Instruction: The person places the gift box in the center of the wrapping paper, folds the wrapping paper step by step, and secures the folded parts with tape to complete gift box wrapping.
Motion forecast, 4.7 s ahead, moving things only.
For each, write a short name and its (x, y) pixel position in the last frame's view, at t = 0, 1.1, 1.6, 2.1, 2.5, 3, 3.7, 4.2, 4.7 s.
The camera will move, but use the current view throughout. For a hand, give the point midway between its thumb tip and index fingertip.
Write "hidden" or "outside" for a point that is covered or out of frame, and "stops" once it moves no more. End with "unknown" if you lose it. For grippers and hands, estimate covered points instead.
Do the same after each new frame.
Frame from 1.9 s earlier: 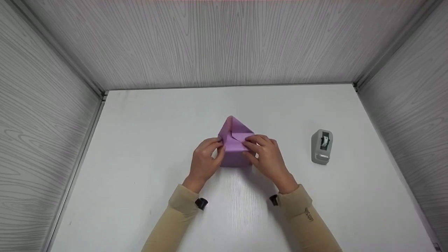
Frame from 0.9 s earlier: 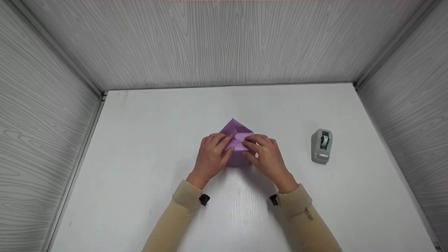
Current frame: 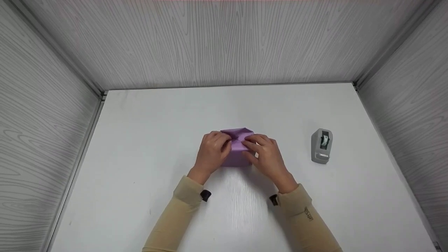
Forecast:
left hand: (228, 137) (230, 139) (227, 139) (221, 122) (226, 123) (229, 123) (234, 121) (228, 124) (223, 129)

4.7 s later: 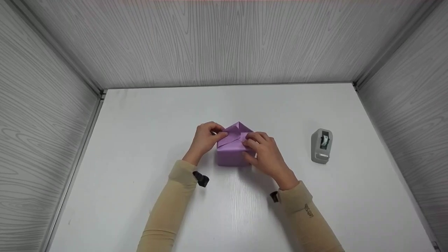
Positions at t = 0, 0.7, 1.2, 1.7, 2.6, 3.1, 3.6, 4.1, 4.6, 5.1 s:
right hand: (240, 145) (241, 146) (240, 145) (242, 141) (235, 123) (235, 121) (233, 121) (243, 127) (243, 145) (242, 145)

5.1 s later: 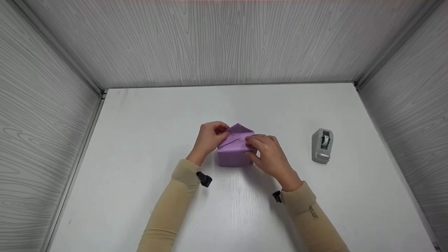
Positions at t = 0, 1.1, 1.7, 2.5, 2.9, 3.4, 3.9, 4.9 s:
left hand: (226, 127) (230, 126) (231, 123) (227, 125) (220, 130) (222, 129) (224, 131) (228, 144)

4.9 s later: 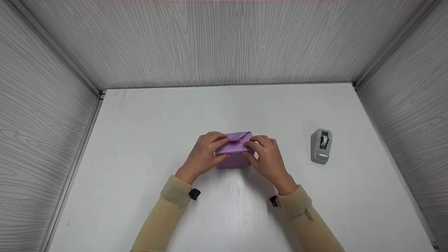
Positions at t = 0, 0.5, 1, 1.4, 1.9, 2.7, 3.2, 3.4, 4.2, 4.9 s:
right hand: (242, 145) (239, 142) (239, 143) (238, 141) (239, 140) (238, 141) (239, 141) (244, 140) (323, 138) (322, 146)

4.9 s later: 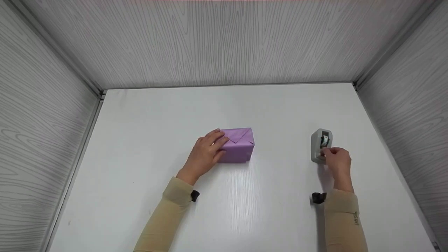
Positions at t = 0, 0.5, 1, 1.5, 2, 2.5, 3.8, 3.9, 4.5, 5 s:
piece of clear tape: hidden hidden hidden hidden hidden (323, 156) (324, 159) (324, 159) (320, 158) (266, 159)
right hand: (322, 146) (324, 146) (327, 146) (322, 148) (323, 148) (323, 153) (323, 158) (323, 158) (311, 157) (264, 154)

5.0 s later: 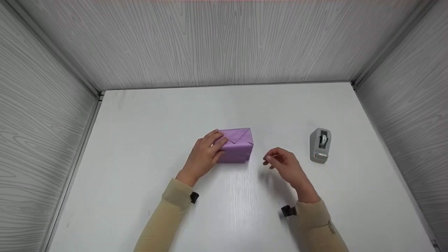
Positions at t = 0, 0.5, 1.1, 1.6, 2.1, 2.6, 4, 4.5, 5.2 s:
piece of clear tape: (265, 159) (237, 146) stops
right hand: (263, 154) (234, 146) (230, 142) (231, 142) (233, 138) (235, 136) (231, 143) (231, 144) (238, 140)

